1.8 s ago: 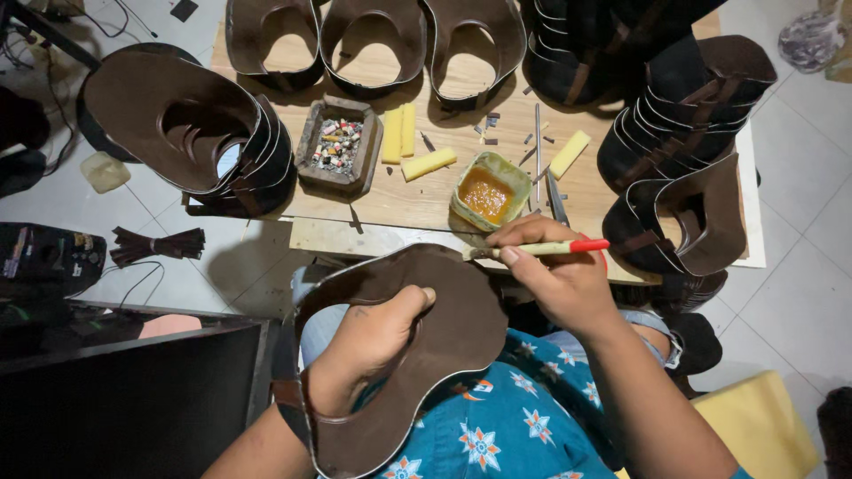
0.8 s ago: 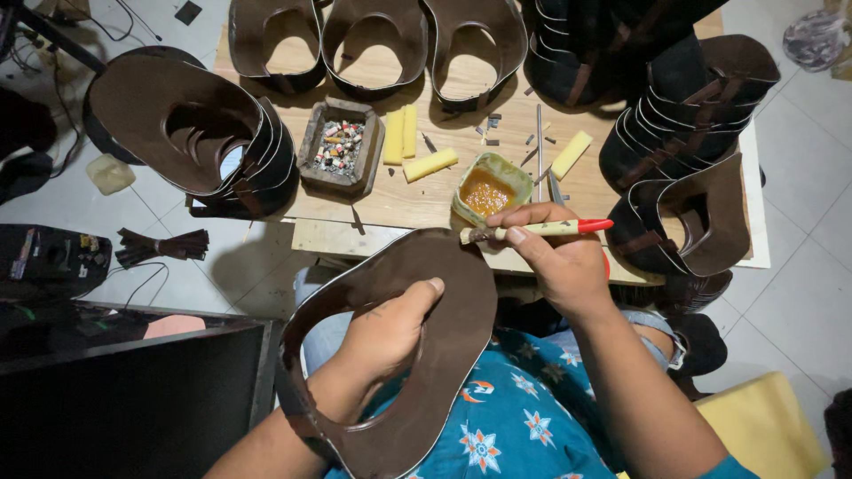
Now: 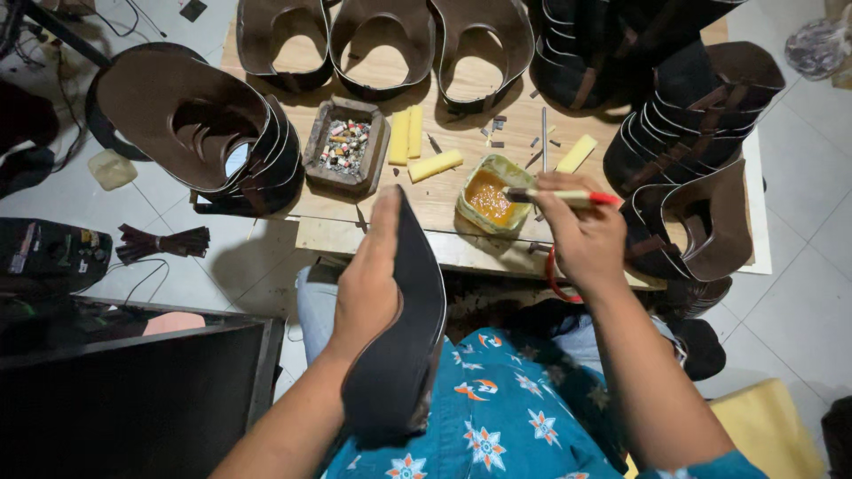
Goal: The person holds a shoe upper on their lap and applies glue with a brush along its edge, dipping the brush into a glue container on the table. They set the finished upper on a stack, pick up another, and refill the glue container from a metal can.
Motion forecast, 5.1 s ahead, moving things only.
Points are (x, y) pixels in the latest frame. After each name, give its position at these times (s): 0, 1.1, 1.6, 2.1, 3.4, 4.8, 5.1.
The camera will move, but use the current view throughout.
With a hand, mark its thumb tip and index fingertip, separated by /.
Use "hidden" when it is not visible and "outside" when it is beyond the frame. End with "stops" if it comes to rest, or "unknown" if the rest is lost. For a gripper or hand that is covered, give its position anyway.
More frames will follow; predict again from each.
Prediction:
black shoe upper with brown lining: (399, 319) (411, 318) (411, 321) (406, 325) (415, 318) (424, 321) (402, 299)
glue brush with red-tipped handle: (564, 197) (557, 206) (539, 222) (538, 233) (541, 243) (523, 196) (564, 208)
left hand: (389, 266)/(388, 199) (417, 266)/(438, 245) (420, 270)/(442, 247) (432, 272)/(448, 251) (438, 280)/(450, 261) (461, 316)/(457, 317) (438, 284)/(438, 297)
right hand: (542, 201)/(539, 192) (534, 211)/(525, 202) (516, 229)/(510, 218) (515, 240)/(509, 231) (521, 244)/(515, 233) (506, 199)/(527, 173) (545, 204)/(540, 211)

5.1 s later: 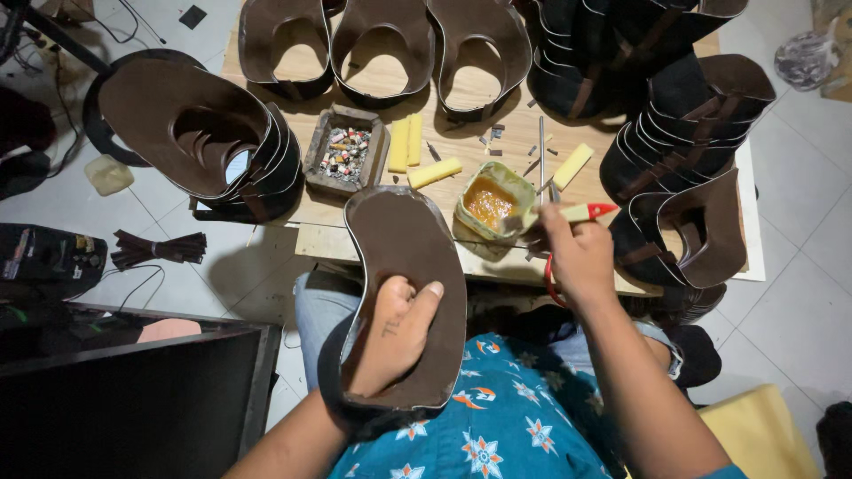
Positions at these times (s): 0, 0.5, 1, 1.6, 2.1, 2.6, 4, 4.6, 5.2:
black shoe upper with brown lining: (402, 306) (399, 297) (398, 296) (395, 296) (454, 323) (429, 313) (382, 276) (385, 277) (346, 296)
glue brush with red-tipped handle: (562, 216) (549, 256) (541, 260) (537, 278) (537, 191) (506, 194) (524, 296) (538, 270) (518, 271)
left hand: (438, 291)/(437, 304) (444, 287)/(449, 309) (443, 288)/(437, 310) (441, 288)/(446, 311) (420, 292)/(422, 260) (409, 304)/(414, 287) (425, 262)/(416, 286) (439, 280)/(445, 272) (407, 284)/(406, 253)
right hand: (543, 212)/(538, 218) (520, 256)/(517, 248) (512, 265)/(508, 258) (507, 281)/(503, 277) (518, 194)/(520, 186) (485, 205)/(519, 154) (495, 303)/(492, 297) (504, 271)/(498, 257) (492, 276)/(489, 256)

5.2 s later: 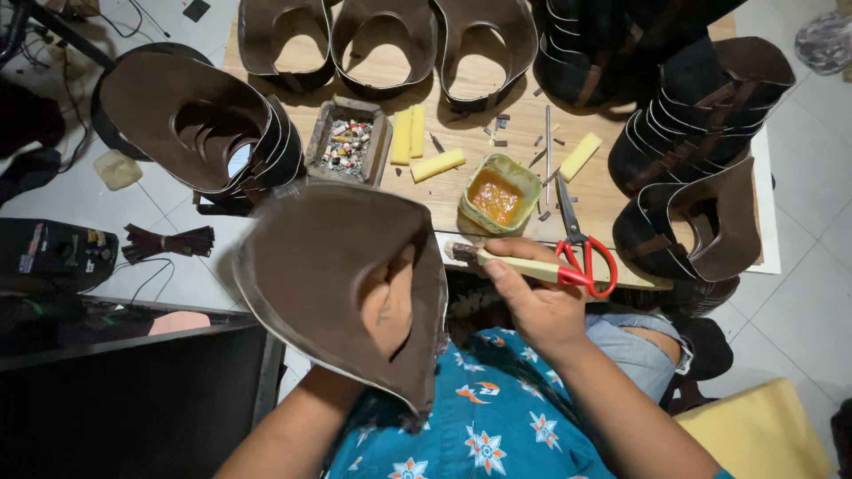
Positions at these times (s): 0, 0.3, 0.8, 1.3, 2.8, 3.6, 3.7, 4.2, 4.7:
black shoe upper with brown lining: (349, 290) (360, 282) (366, 285) (383, 292) (395, 270) outside outside outside hidden
glue brush with red-tipped handle: (522, 265) (502, 277) (502, 302) (488, 316) (557, 223) stops
left hand: (410, 278)/(408, 247) (410, 284)/(409, 244) (414, 260)/(422, 246) (425, 264)/(423, 225) (416, 250)/(414, 256) (435, 221)/(424, 227) (438, 225)/(423, 230) (437, 232)/(425, 238) (426, 221)/(412, 228)
right hand: (495, 270)/(493, 249) (476, 282)/(475, 261) (475, 303)/(472, 289) (466, 319)/(461, 300) (484, 339)/(475, 266) outside/(524, 11) outside outside (626, 277)/(616, 291)

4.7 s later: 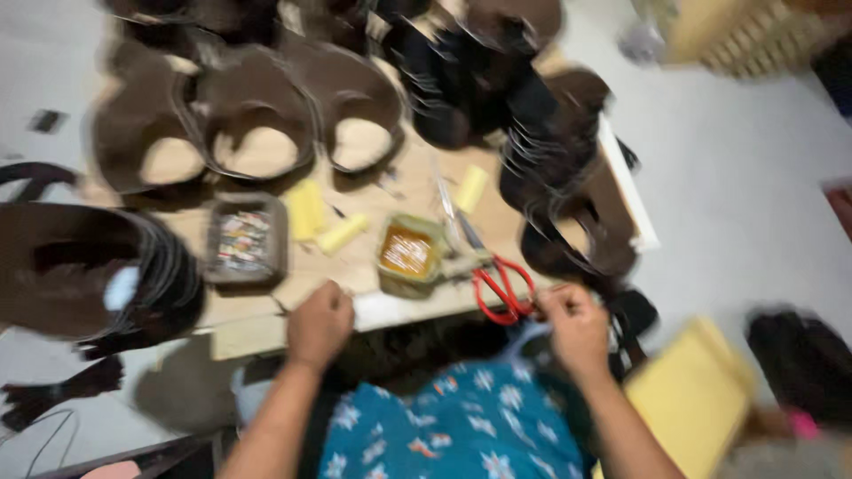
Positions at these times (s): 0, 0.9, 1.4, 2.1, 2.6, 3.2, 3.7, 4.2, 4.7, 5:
rectangular metal glue can: hidden (597, 373) (592, 364) (671, 363) (617, 379) (633, 414) (600, 399) (598, 324) (539, 240) (529, 231)
small round metal cap: hidden hidden (589, 356) (687, 353) (609, 376) (583, 360) (542, 336) (383, 299) (375, 311) (373, 303)
left hand: (350, 288)/(339, 298) outside (503, 354)/(498, 341) (542, 398)/(542, 363) (608, 454)/(626, 403) (582, 409)/(594, 380) (534, 336)/(541, 337) (364, 309)/(374, 302) (361, 321)/(370, 317) (361, 315)/(367, 309)
right hand: (544, 287)/(540, 301) (561, 374)/(563, 366) (562, 355)/(561, 365) (628, 366)/(624, 348) (648, 391)/(661, 377) (702, 478)/(713, 379) (593, 451)/(723, 397) (612, 383)/(702, 275) (570, 275)/(579, 140) (558, 264)/(542, 134)

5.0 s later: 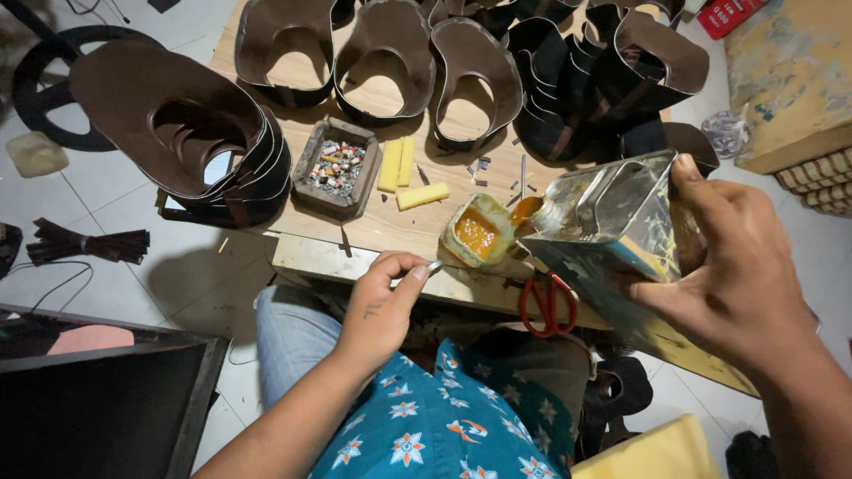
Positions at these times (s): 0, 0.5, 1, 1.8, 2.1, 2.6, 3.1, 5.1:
rectangular metal glue can: (619, 253) (631, 254) (625, 266) (657, 319) (652, 351) (614, 352) (582, 408) (588, 409)
small round metal cap: (433, 267) (465, 227) (541, 182) hidden hidden (562, 270) (556, 345) (590, 399)
left hand: (423, 272)/(427, 269) (454, 232)/(458, 226) (523, 196)/(536, 184) (464, 233)/(473, 234) (471, 241)/(475, 241) (550, 281)/(562, 269) (540, 383)/(560, 354) unknown
right hand: (637, 292)/(683, 165) (639, 283)/(715, 163) (624, 307)/(741, 199) (650, 371)/(804, 287) (642, 397)/(786, 322) (598, 397)/(728, 322) (569, 465)/(689, 414) (565, 397)/(566, 406)

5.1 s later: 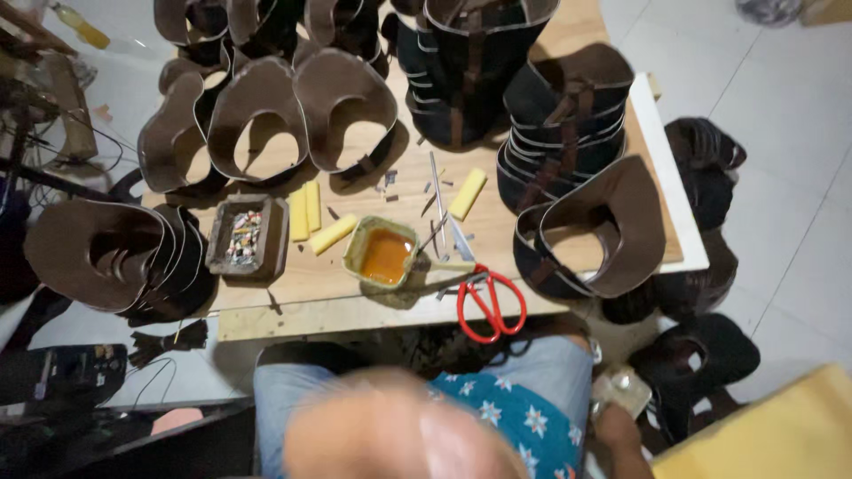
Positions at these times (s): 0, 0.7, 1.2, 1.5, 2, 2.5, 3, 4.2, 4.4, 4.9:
rectangular metal glue can: (620, 395) (615, 407) (587, 430) hidden hidden hidden hidden hidden hidden hidden
nested bunch of black and brown shoe uppers: (489, 24) (489, 24) (489, 24) (489, 24) (489, 24) outside outside outside outside (429, 7)
right hand: (583, 389)/(593, 397) (601, 372)/(604, 375) (583, 300)/(607, 281) (549, 272)/(577, 243) (477, 137)/(496, 70) outside (407, 71)/(435, 0) (406, 136)/(422, 27) (408, 143)/(418, 35) (407, 103)/(435, 44)

